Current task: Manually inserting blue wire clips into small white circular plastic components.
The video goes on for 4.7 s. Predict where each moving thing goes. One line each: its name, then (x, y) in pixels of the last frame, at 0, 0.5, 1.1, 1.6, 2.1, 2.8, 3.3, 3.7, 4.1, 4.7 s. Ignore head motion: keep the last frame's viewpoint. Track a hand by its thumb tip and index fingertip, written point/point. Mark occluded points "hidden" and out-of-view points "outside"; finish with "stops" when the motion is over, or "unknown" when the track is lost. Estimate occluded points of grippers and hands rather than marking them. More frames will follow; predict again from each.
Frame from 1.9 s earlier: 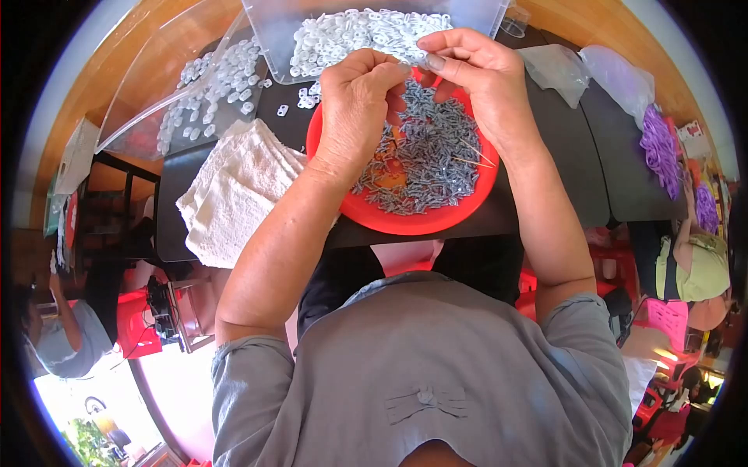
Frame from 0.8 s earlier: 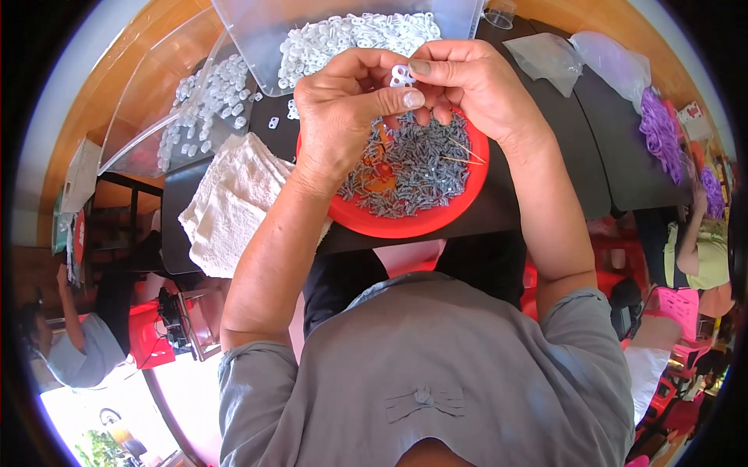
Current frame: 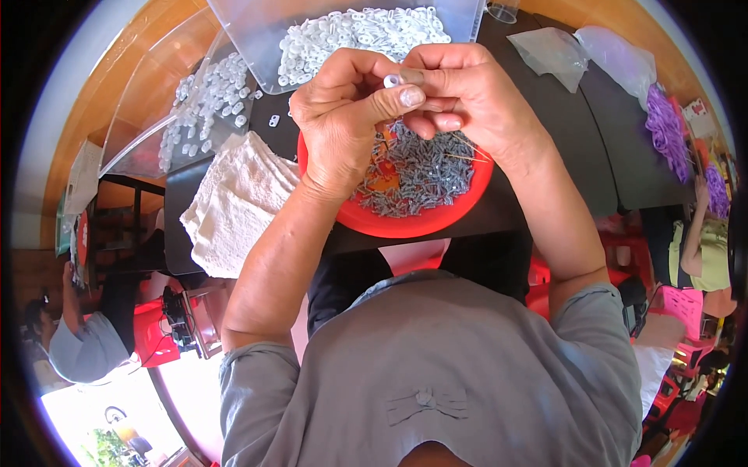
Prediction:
small white plastic component: (394, 82) (310, 45) hidden hidden hidden hidden hidden hidden hidden hidden
small white plastic component: hidden hidden hidden hidden hidden (385, 74) (406, 94) (392, 89) (389, 75) (388, 76)
left hand: (414, 90)/(397, 74) (319, 46)/(304, 40) (282, 106)/(275, 98) (283, 110)/(276, 105) (296, 113)/(286, 110) (374, 73)/(384, 75) (397, 82)/(405, 87) (382, 80)/(391, 87) (379, 75)/(389, 73) (387, 80)/(390, 85)
right hand: (411, 64)/(404, 92) (411, 66)/(413, 72) (418, 148)/(410, 122) (419, 112)/(413, 109) (408, 95)/(395, 91) (411, 62)/(401, 51) (405, 65)/(398, 51) (404, 72)/(396, 64) (405, 68)/(401, 65) (395, 70)/(391, 68)

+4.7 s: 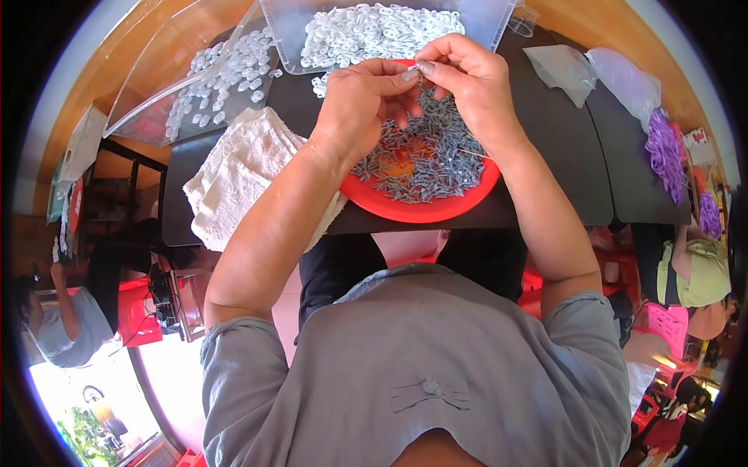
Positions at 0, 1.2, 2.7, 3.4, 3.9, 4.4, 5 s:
left hand: (412, 72)/(414, 77) (407, 67)/(411, 75) (406, 66)/(407, 75) (409, 74)/(404, 82) (411, 80)/(408, 87) (413, 86)/(412, 91) (431, 108)/(434, 111)
right hand: (422, 63)/(418, 61) (425, 63)/(422, 62) (430, 65)/(422, 57) (430, 73)/(420, 64) (424, 77)/(418, 74) (423, 60)/(411, 55) (341, 61)/(343, 52)

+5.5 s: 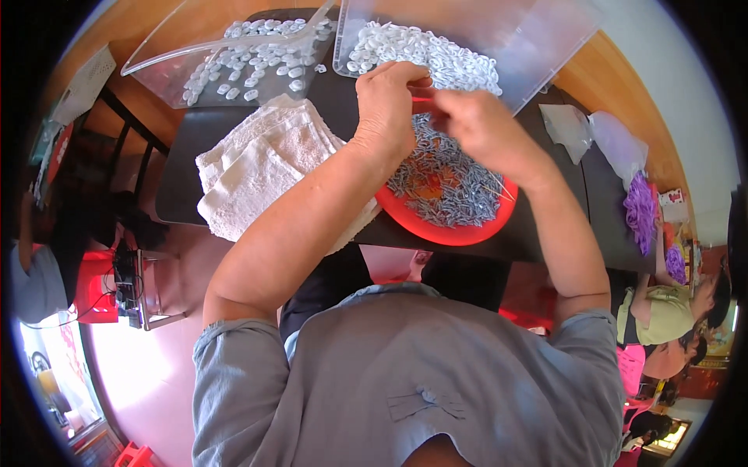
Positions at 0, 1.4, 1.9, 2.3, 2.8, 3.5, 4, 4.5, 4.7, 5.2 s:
small white plastic component: hidden hidden (465, 99) (468, 93) (476, 112) (476, 119) (477, 116) (471, 117) (469, 114) (417, 34)
small white plastic cap: hidden (479, 92) (476, 92) (473, 90) (477, 109) (477, 117) (478, 113) (472, 115) (470, 112) (418, 32)
left hand: (418, 69)/(428, 76) (456, 94)/(456, 101) (457, 98)/(456, 105) (466, 97)/(465, 102) (483, 126)/(480, 99) (486, 134)/(480, 113) (485, 131)/(482, 106) (481, 129)/(470, 109) (482, 127)/(475, 105) (427, 39)/(413, 22)
right hand: (449, 115)/(447, 111) (490, 94)/(479, 84) (485, 96)/(478, 85) (487, 94)/(472, 93) (491, 104)/(479, 118) (490, 112)/(478, 124) (491, 106)/(478, 117) (486, 111)/(471, 120) (486, 108)/(471, 118) (487, 99)/(476, 105)

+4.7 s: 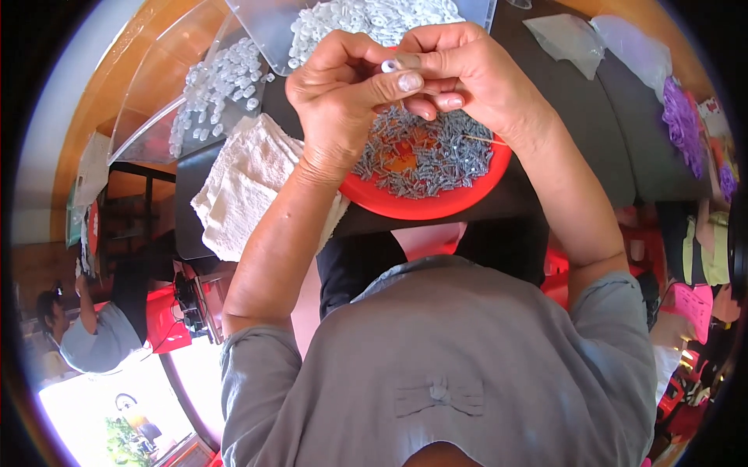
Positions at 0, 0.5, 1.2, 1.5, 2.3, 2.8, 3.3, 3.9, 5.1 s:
small white plastic component: (390, 68) (273, 29) hidden hidden hidden hidden hidden hidden hidden
small white plastic cap: (390, 65) (272, 26) hidden hidden hidden hidden hidden hidden hidden
small white plastic component: hidden hidden hidden hidden (324, 82) (369, 77) (394, 72) (406, 66) hidden
small white plastic cap: hidden hidden hidden hidden hidden hidden (388, 84) (370, 92) (377, 134)
left hand: (413, 74)/(392, 55) (285, 26)/(262, 21) (314, 84)/(310, 67) (323, 86)/(314, 80) (317, 69)/(325, 80) (361, 65)/(367, 76) (381, 66)/(390, 76) (368, 59)/(383, 61) (376, 61)/(375, 64)
right hand: (404, 52)/(398, 70) (415, 40)/(411, 51) (406, 79)/(410, 71) (412, 103)/(407, 83) (415, 86)/(420, 81) (413, 81)/(415, 78) (399, 69)/(397, 66) (417, 53)/(401, 41) (421, 71)/(415, 63)

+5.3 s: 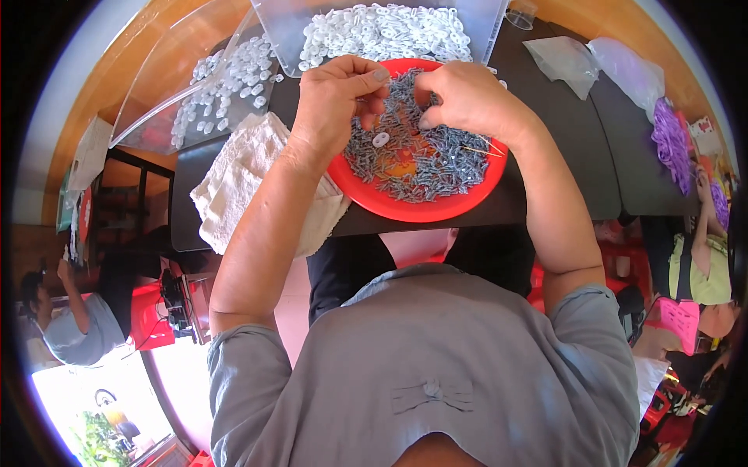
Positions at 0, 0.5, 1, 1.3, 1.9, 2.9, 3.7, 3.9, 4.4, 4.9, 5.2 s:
small white plastic component: hidden (399, 80) (402, 80) (383, 66) (406, 57) hidden (400, 64) stops
left hand: (383, 70)/(382, 77) (392, 80)/(393, 83) (396, 81)/(400, 85) (378, 62)/(387, 67) (400, 60)/(404, 64) (410, 66)/(408, 68) (404, 65)/(402, 66) (399, 64)/(399, 67) (395, 61)/(397, 66) (396, 60)/(396, 64) (398, 68)/(401, 72)
right hand: (430, 107)/(429, 99) (419, 86)/(419, 80) (418, 75)/(414, 72) (416, 71)/(414, 65) (429, 57)/(417, 47) (423, 64)/(412, 58) (421, 61)/(409, 51) (415, 64)/(403, 55) (412, 59)/(401, 46) (414, 58)/(412, 63) (412, 64)/(412, 66)

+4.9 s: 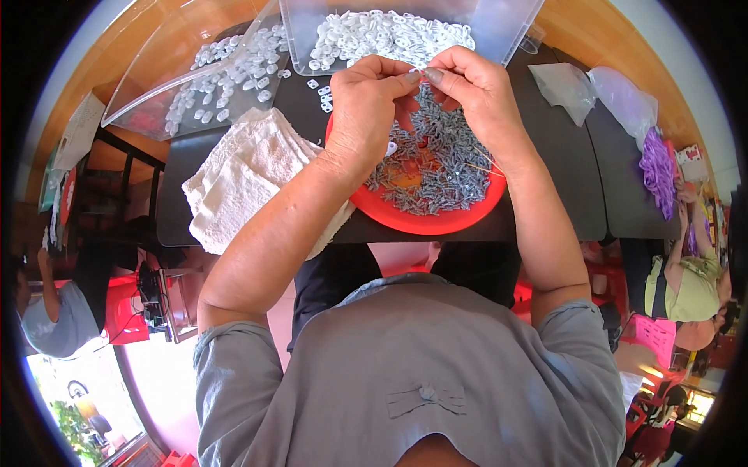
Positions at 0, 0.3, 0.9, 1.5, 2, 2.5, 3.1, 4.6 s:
small white plastic cap: (390, 148) (390, 148) (390, 148) (390, 148) (390, 148) hidden hidden (436, 62)
left hand: (414, 72)/(413, 75) (414, 80)/(416, 84) (411, 73)/(411, 79) (415, 79)/(412, 87) (414, 77)/(409, 83) (385, 54)/(384, 60) (380, 52)/(385, 57) (413, 70)/(416, 80)
right hand: (431, 72)/(428, 77) (428, 78)/(427, 80) (436, 73)/(427, 64) (438, 81)/(428, 71) (427, 77)/(417, 72) (393, 144)/(398, 137) (407, 141)/(398, 136) (447, 62)/(438, 51)

